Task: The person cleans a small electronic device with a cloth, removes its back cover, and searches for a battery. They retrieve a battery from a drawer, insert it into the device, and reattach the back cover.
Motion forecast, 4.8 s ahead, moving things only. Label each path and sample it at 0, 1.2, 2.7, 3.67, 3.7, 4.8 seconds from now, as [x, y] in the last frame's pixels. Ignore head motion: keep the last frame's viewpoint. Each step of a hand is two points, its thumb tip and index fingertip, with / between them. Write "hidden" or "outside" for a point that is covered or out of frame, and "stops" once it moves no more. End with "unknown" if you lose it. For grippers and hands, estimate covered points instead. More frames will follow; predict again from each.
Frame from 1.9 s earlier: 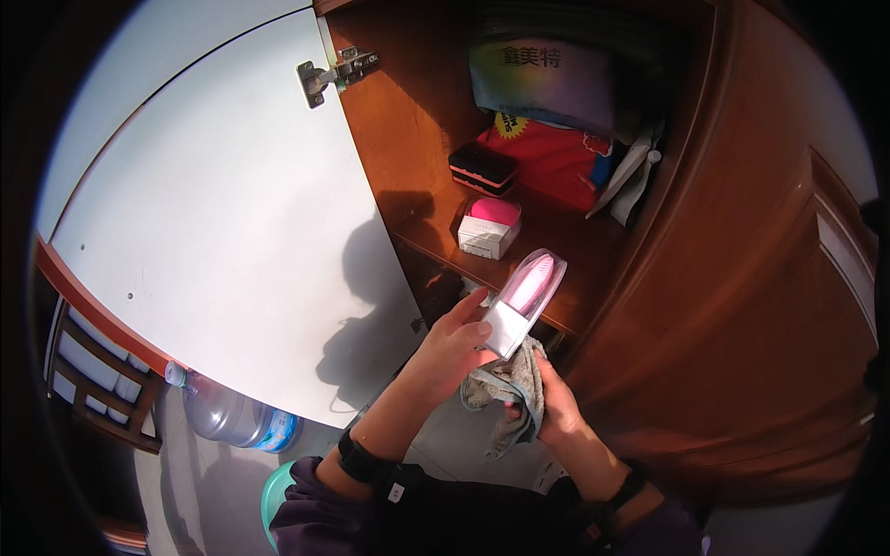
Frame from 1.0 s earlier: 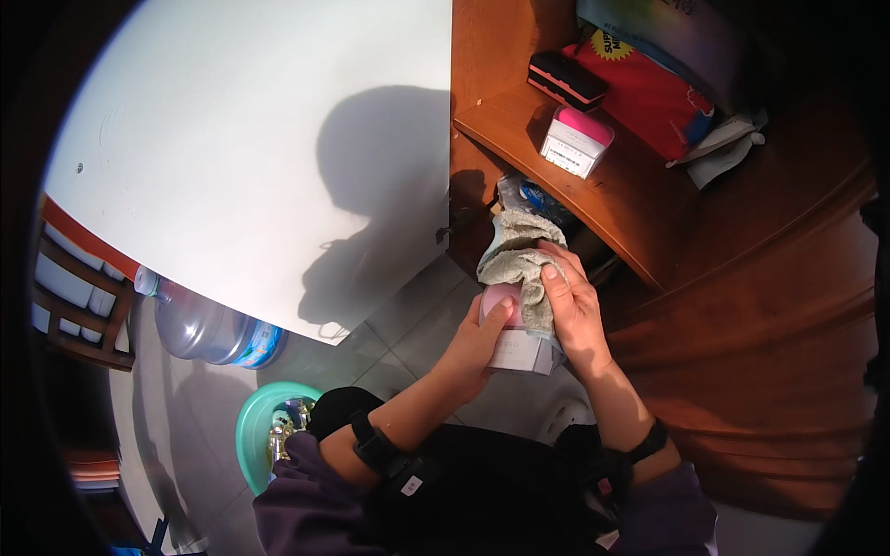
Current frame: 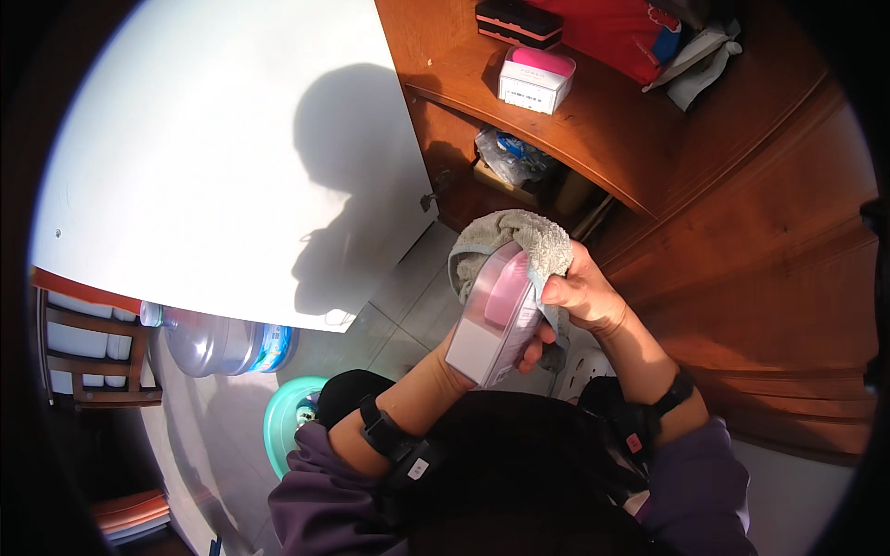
light pink item in clear and white box: [496, 314] [511, 282] [522, 315] [520, 303] [514, 300] [473, 251]
gray-green cleaning cloth: [517, 239] [553, 250] [535, 224] [535, 241] [535, 241] [524, 274]
left hand: [490, 259]/[541, 277] [507, 269]/[506, 239] [489, 260]/[535, 265] [495, 259]/[529, 258] [490, 258]/[526, 257] [466, 247]/[439, 231]
right hand: [545, 289]/[504, 245] [535, 245]/[525, 236] [519, 239]/[512, 240] [533, 221]/[513, 236] [531, 227]/[514, 238] [516, 252]/[507, 250]

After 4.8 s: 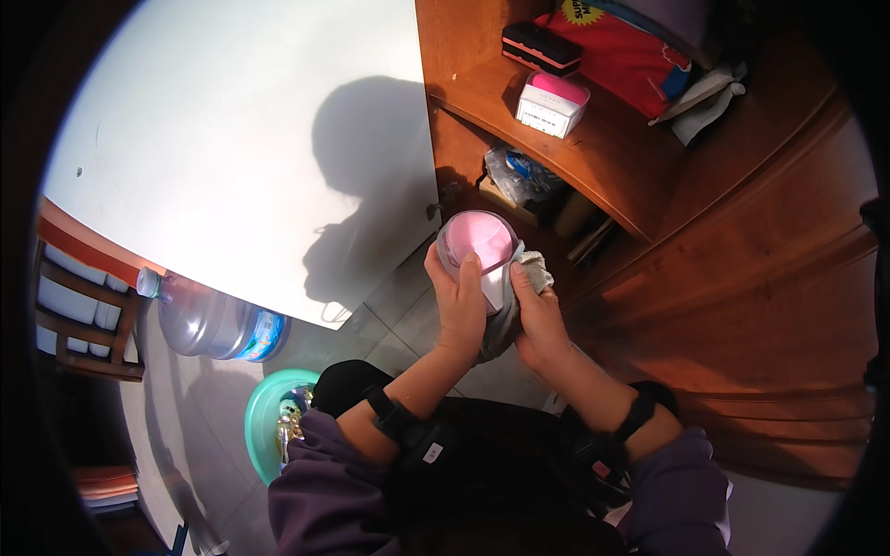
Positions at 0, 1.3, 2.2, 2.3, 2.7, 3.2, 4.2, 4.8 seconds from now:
light pink item in clear and white box: [480, 257] [560, 110] [668, 161] stops
hot pink item in clear and white box: [552, 104] [552, 104] [552, 104] [552, 104] [552, 104] [532, 157] [683, 131] [678, 137]
gray-green cleaning cloth: [523, 285] [539, 315] [545, 338] [546, 342] [551, 327] [584, 251] [560, 334] [562, 313]
left hand: [472, 253]/[446, 237] [565, 71]/[545, 79] [643, 181]/[672, 156] [646, 178]/[673, 154] [590, 136]/[581, 84] [484, 159]/[526, 164] [693, 154]/[673, 114] [550, 77]/[559, 46]
right hand: [518, 264]/[509, 262] [537, 272]/[526, 280] [550, 285]/[542, 283] [549, 288]/[542, 286] [548, 289]/[539, 289] [597, 248]/[575, 229] [586, 262]/[567, 271] [569, 259]/[560, 275]

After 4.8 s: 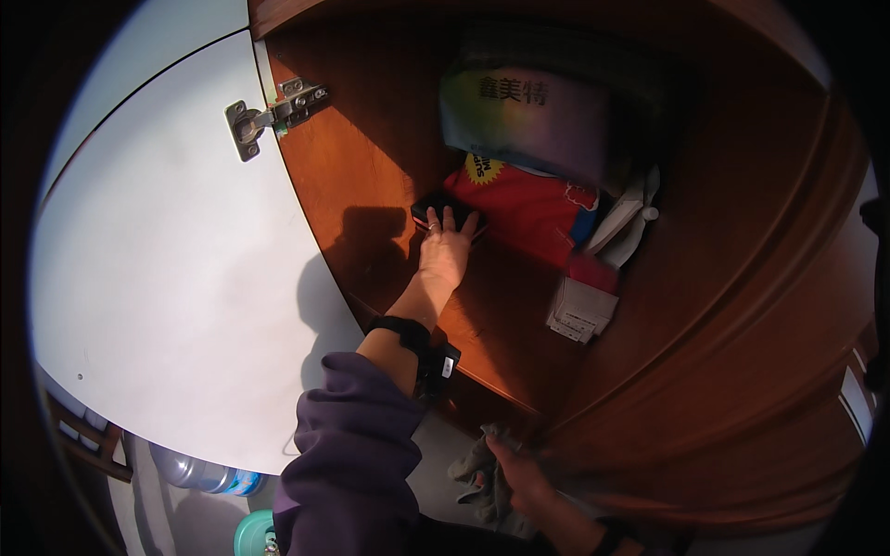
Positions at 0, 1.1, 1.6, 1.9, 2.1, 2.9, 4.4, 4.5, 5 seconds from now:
gray-green cleaning cloth: [487, 480] [481, 498] [462, 504] [465, 503] [477, 450] [482, 423] [472, 441] [479, 432] [434, 453]
coral and black electronic device: [448, 213] [439, 463] [422, 452] [413, 450] [408, 458] [434, 477] [430, 479] [431, 478] [405, 458]
left hand: [465, 243]/[470, 206] [429, 484]/[397, 427] [418, 475]/[386, 427] [414, 470]/[393, 432] [400, 455]/[382, 420] [421, 457]/[459, 457] [401, 451]/[439, 439] [402, 449]/[445, 439] [395, 436]/[442, 436]
right hand: [489, 433]/[484, 445] [480, 466]/[474, 446] [467, 468]/[455, 452] [469, 458]/[454, 451] [484, 454]/[456, 437] [464, 437]/[455, 428] [467, 426]/[452, 441] [463, 431]/[452, 446] [411, 495]/[410, 458]

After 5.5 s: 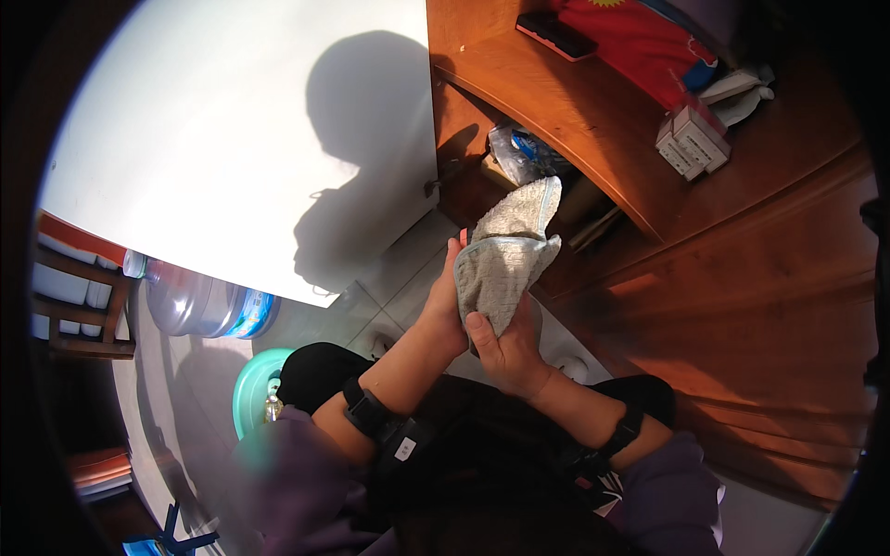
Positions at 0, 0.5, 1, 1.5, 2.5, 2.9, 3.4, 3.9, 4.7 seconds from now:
gray-green cleaning cloth: [506, 257] [515, 247] [518, 250] [540, 250] [571, 246] [584, 238] [623, 134] stops
coral and black electronic device: [464, 257] [508, 334] [516, 345] [524, 319] [508, 238] [490, 244] [493, 239] [492, 287] [488, 286]
black battery cover: hidden hidden hidden hidden [514, 228] [488, 227] [490, 222] [508, 270] [547, 247]
left hand: [457, 236]/[499, 239] [483, 262]/[505, 257] [516, 280]/[504, 250] [537, 318]/[530, 269] [492, 243]/[474, 205] [453, 225]/[486, 214] [419, 205]/[498, 196] [467, 244]/[501, 249] [462, 243]/[516, 249]
right hand: [473, 318]/[472, 270] [505, 254]/[498, 247] [520, 248]/[503, 251] [580, 220]/[540, 239] [576, 243]/[551, 232] [602, 216]/[572, 211] [614, 120]/[660, 111] [510, 305]/[505, 226] [557, 259]/[554, 233]

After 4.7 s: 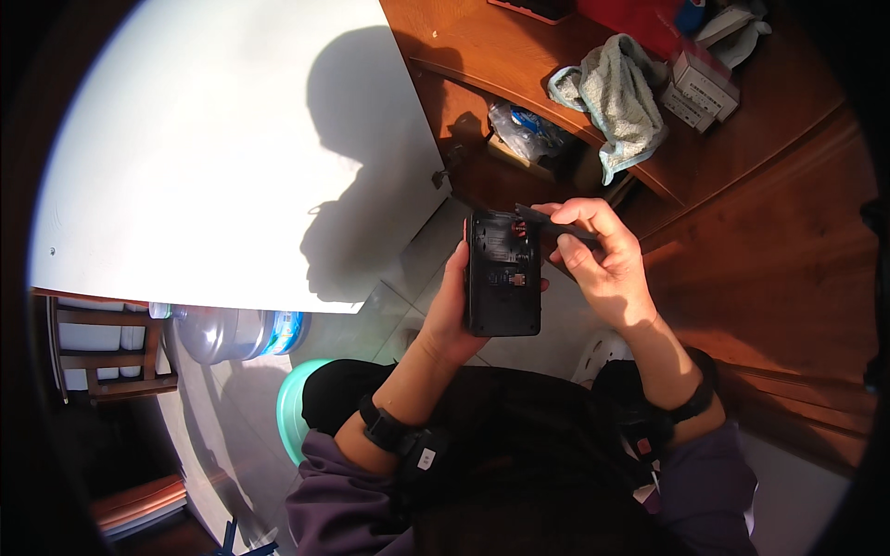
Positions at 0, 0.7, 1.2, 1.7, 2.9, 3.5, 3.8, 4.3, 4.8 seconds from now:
coral and black electronic device: [503, 274] [515, 282] [515, 267] [516, 276] [511, 63] [490, 29] stops
coral and black electronic device: [531, 7] [531, 7] [531, 7] [531, 7] [531, 7] [550, 6] outside [421, 204] [498, 270]
black battery cover: [556, 227] [596, 260] [553, 236] [519, 255] [504, 48] [487, 20] stops
black battery cover: hidden hidden hidden hidden hidden hidden hidden [427, 187] [507, 281]
left hand: [464, 238]/[522, 234] [443, 232]/[543, 223] [461, 230]/[530, 222] [482, 244]/[533, 233] [416, 180]/[451, 173] [395, 204]/[419, 196] [408, 198]/[428, 195] [359, 203]/[433, 156] [442, 230]/[517, 230]
right hand: [564, 242]/[555, 215] [587, 236]/[578, 214] [571, 259]/[558, 227] [512, 297]/[507, 252] [550, 45]/[531, 65] [557, 26]/[577, 7] [556, 9]/[584, 16] [441, 288]/[478, 171] [531, 263]/[526, 243]

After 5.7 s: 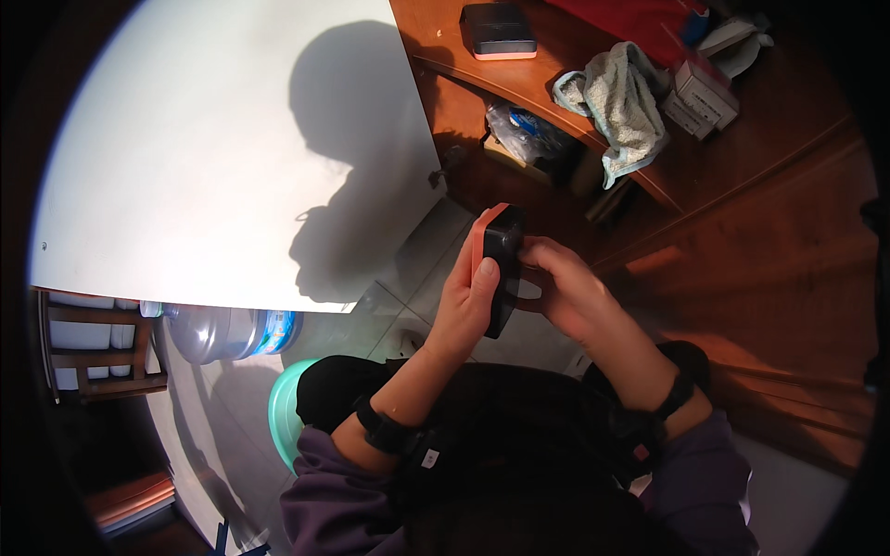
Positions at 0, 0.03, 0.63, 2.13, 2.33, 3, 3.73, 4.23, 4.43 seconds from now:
coral and black electronic device: [498, 268] [498, 268] [516, 262] [525, 275] [530, 278] [477, 243] [432, 279] [281, 434] [264, 470]
black battery cover: hidden hidden hidden [532, 284] [535, 287] [563, 260] [549, 333] [396, 402] [363, 443]
left hand: [489, 249]/[488, 210] [493, 253]/[490, 212] [522, 288]/[503, 220] [517, 253]/[536, 212] [525, 260]/[543, 218] [432, 214]/[482, 195] [375, 241]/[460, 211] [241, 456]/[283, 389] [233, 482]/[261, 436]
right hand: [527, 244]/[512, 241] [525, 247]/[508, 246] [532, 261]/[507, 249] [553, 248]/[531, 237] [556, 256]/[532, 240] [575, 260]/[556, 234] [509, 282]/[481, 276] [328, 384]/[329, 395] [293, 433]/[312, 439]

